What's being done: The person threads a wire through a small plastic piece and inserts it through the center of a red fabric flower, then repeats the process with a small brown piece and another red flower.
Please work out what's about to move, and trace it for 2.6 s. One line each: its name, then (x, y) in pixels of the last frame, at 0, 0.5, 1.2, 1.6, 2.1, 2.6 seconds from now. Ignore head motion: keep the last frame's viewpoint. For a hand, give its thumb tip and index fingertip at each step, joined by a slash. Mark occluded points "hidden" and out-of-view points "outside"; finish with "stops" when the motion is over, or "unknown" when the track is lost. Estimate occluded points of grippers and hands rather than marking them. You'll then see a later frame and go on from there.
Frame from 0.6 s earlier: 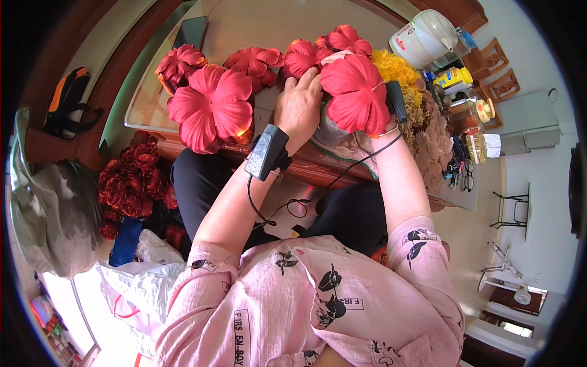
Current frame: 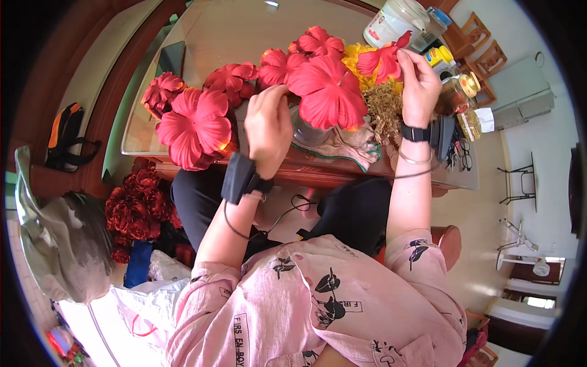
red fabric flower petal layer: (383, 58) (351, 111) (347, 101) (337, 70) stops
left hand: (285, 100)/(286, 91) (358, 135)/(357, 127) (344, 109)/(349, 100) (333, 70)/(336, 69) (330, 67)/(332, 66) (328, 64)/(330, 63)
right hand: (398, 54)/(397, 52) (354, 142)/(363, 134) (367, 105)/(364, 105) (355, 69)/(352, 68) (352, 66)/(349, 64) (351, 63)/(350, 63)

